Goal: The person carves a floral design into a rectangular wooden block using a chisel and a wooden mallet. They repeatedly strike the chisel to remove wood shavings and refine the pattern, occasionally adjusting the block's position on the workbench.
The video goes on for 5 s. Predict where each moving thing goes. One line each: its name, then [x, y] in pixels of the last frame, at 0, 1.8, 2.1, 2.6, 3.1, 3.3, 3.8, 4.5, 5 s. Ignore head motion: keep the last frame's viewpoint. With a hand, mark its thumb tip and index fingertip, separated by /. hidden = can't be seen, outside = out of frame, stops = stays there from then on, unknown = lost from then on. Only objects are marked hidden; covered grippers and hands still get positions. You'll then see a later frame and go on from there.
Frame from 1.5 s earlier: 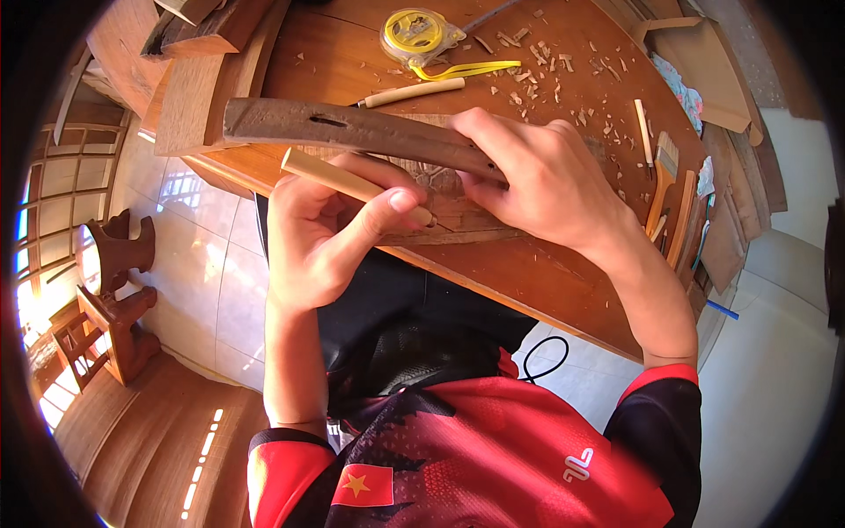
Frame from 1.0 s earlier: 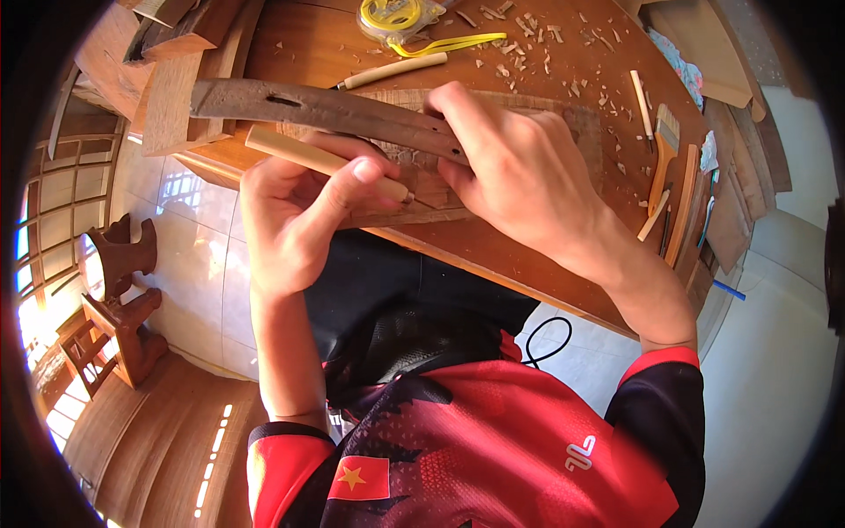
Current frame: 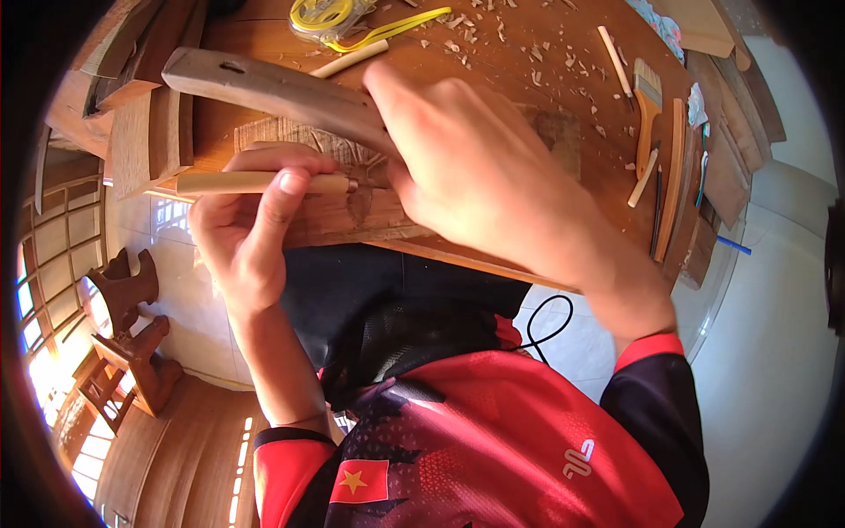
dark wooden stick mallet: [317, 106] [600, 127] [605, 152] [631, 174] [613, 197] [601, 201] [605, 210] [585, 210] [595, 206]
wood-handled carving chisel: [280, 183] [492, 79] [503, 86] [502, 89] [505, 108] [503, 108] [500, 114] [491, 118] [488, 119]
left hand: [291, 168]/[309, 161] [471, 94]/[504, 64] [492, 101]/[519, 75] [492, 99]/[518, 80] [495, 115]/[524, 94] [494, 117]/[523, 95] [493, 129]/[513, 106] [490, 132]/[505, 105] [487, 134]/[503, 107]
right hand: [410, 155]/[401, 111] [575, 177]/[579, 165] [588, 207]/[585, 193] [646, 215]/[597, 208] [627, 223]/[582, 225] [623, 229]/[577, 232] [623, 232]/[579, 239] [598, 237]/[559, 245] [609, 226]/[566, 235]

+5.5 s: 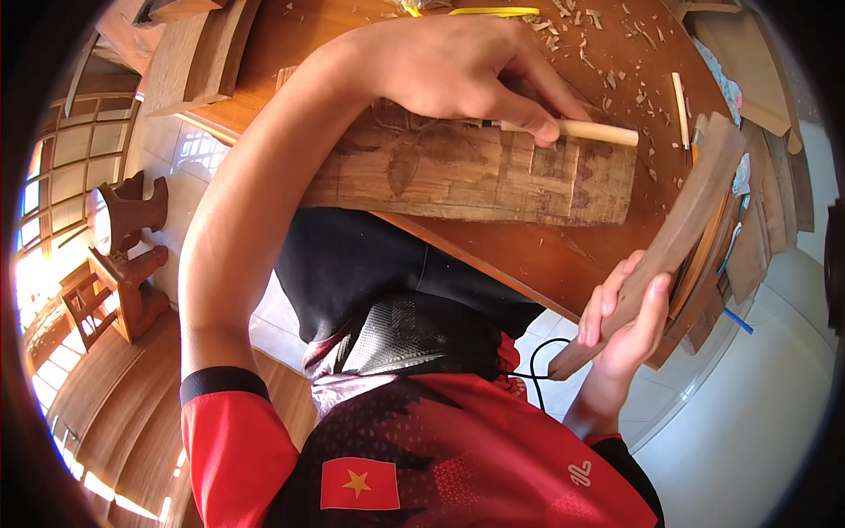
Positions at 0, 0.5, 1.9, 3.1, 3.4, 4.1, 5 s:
dark wooden stick mallet: [667, 253] [645, 230] [634, 219] [661, 228] [672, 246] [675, 247] [655, 226]
wood-handled carving chisel: [557, 128] [542, 123] [559, 47] [574, 100] [572, 113] [568, 112] [554, 112]
left hand: [550, 140]/[570, 118] [548, 139]/[569, 116] [534, 64]/[570, 55] [565, 107]/[621, 106] [567, 106]/[620, 115] [560, 107]/[594, 119] [576, 114]/[588, 113]
right hand: [652, 271]/[607, 266] [655, 259]/[606, 258] [645, 252]/[590, 251] [665, 268]/[615, 254] [670, 270]/[616, 262] [678, 260]/[628, 258] [674, 243]/[622, 238]

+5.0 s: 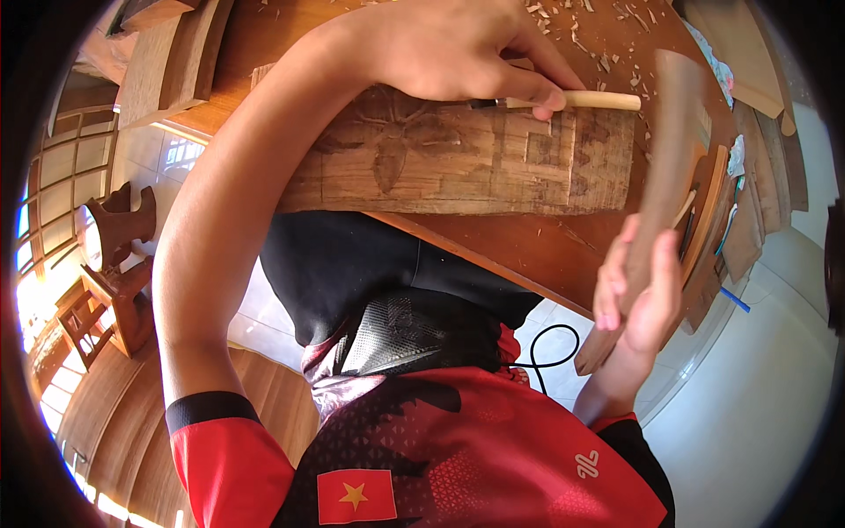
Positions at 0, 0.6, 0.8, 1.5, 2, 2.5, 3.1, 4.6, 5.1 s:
dark wooden stick mallet: [657, 214] [644, 213] [676, 219] [670, 210] [629, 206] [623, 210] [632, 205] [370, 317] [358, 364]
wood-handled carving chisel: [556, 99] [553, 96] [557, 94] [550, 88] [541, 91] [536, 95] [556, 105] [341, 136] [345, 153]
left hand: [581, 101]/[590, 99] [564, 98]/[575, 96] [567, 103]/[586, 100] [556, 98]/[566, 87] [546, 100]/[566, 97] [547, 103]/[569, 99] [500, 113]/[533, 93] [376, 137]/[373, 107] [378, 144]/[373, 112]
right hand: [678, 231]/[624, 227] [681, 229]/[629, 227] [689, 229]/[641, 221] [692, 220]/[638, 215] [671, 214]/[616, 215] [657, 217]/[601, 223] [649, 224]/[595, 231] [498, 344]/[507, 274] [487, 347]/[483, 295]

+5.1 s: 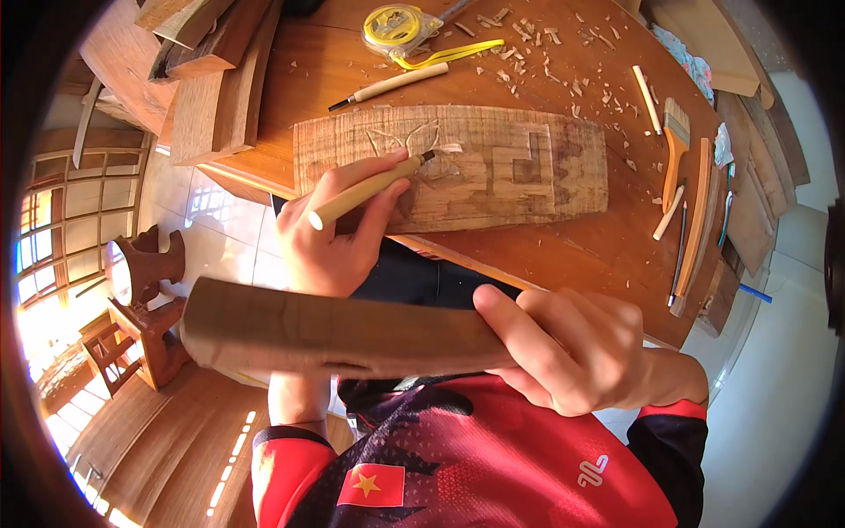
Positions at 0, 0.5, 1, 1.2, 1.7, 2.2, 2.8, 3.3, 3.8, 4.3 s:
dark wooden stick mallet: [389, 339] [386, 338] [401, 333] [402, 339] [402, 365] [422, 286] [418, 354] [423, 329] [410, 334] [404, 274]
wood-handled carving chisel: [372, 186] [377, 203] [371, 199] [370, 199] [382, 201] [387, 200] [397, 207] [387, 209] [360, 177] [365, 175]
left hand: [396, 178]/[390, 154] [405, 195]/[384, 182] [392, 193]/[378, 178] [391, 192]/[377, 179] [405, 190]/[391, 179] [409, 180]/[392, 178] [415, 186]/[399, 181] [415, 195]/[401, 180] [389, 170]/[379, 152] [397, 166]/[387, 153]
right hand: [493, 325]/[480, 273] [485, 330]/[470, 282] [489, 337]/[470, 297] [490, 338]/[469, 302] [510, 317]/[487, 285] [504, 324]/[492, 279] [494, 338]/[490, 295] [479, 347]/[481, 296] [488, 347]/[483, 301] [479, 323]/[468, 271]

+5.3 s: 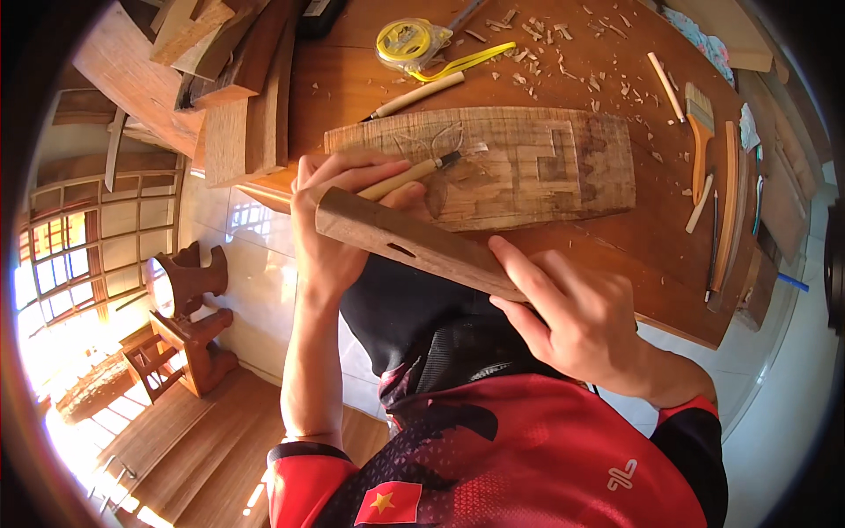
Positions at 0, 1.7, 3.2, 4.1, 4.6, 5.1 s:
dark wooden stick mallet: [433, 249] [181, 199] [494, 87] [665, 135] [650, 171] [644, 169]
wood-handled carving chisel: [396, 182] hidden [368, 151] [394, 107] [421, 102] [442, 95]
left hand: [415, 195]/[406, 169] [463, 168]/[456, 139] [437, 161]/[436, 136] [416, 131]/[413, 104] [443, 129]/[440, 88] [450, 129]/[446, 90]
right hand: [509, 312]/[499, 257] [480, 26]/outside [634, 126]/[567, 32] [679, 183]/[672, 158] [649, 212]/[643, 188] [646, 218]/[640, 190]

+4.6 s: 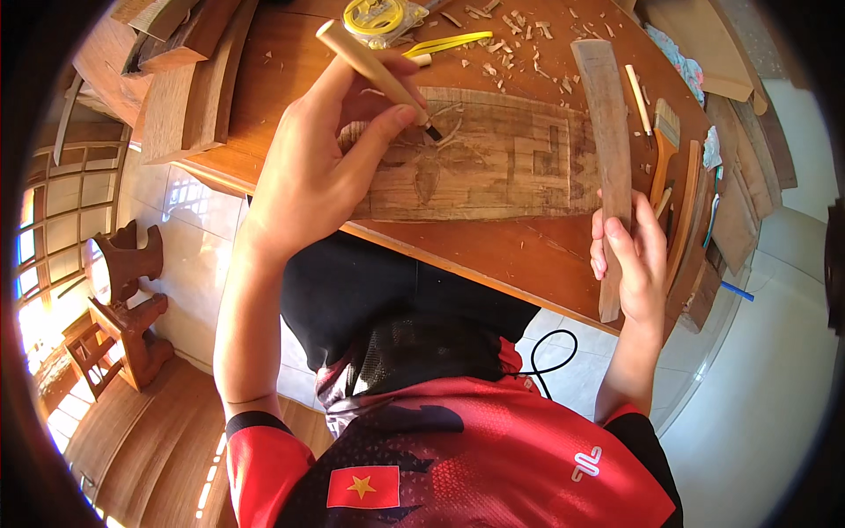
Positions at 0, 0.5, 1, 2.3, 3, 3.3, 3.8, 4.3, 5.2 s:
dark wooden stick mallet: [615, 178] [610, 176] [604, 172] [658, 175] [628, 218] [621, 223] [620, 239] stops
wood-handled carving chisel: [380, 79] [405, 74] [403, 84] [342, 44] [282, 52] [294, 67] [301, 78] stops
carved rectangular wooden block: [466, 156] [466, 156] [466, 156] [466, 157] [456, 149] [450, 141] [459, 147] [461, 168] [468, 195]
wood-handled carving chisel: [415, 62] [415, 62] [415, 62] [415, 62] [415, 62] [415, 62] [415, 62] [415, 62] [501, 132]
left hand: [400, 112]/[404, 66] [408, 113]/[410, 69] [403, 118]/[404, 75] [349, 73]/[346, 35] [284, 83]/[276, 68] [296, 83]/[281, 75] [293, 74]/[282, 64] [372, 188]/[335, 123] [429, 140]/[435, 114]
right hand: [609, 218]/[603, 193] [605, 224]/[599, 195] [601, 226]/[596, 194] [656, 200]/[656, 191] [608, 216]/[625, 225] [603, 215]/[620, 224] [658, 153]/[665, 150] [596, 50]/[595, 35] [540, 123]/[537, 106]

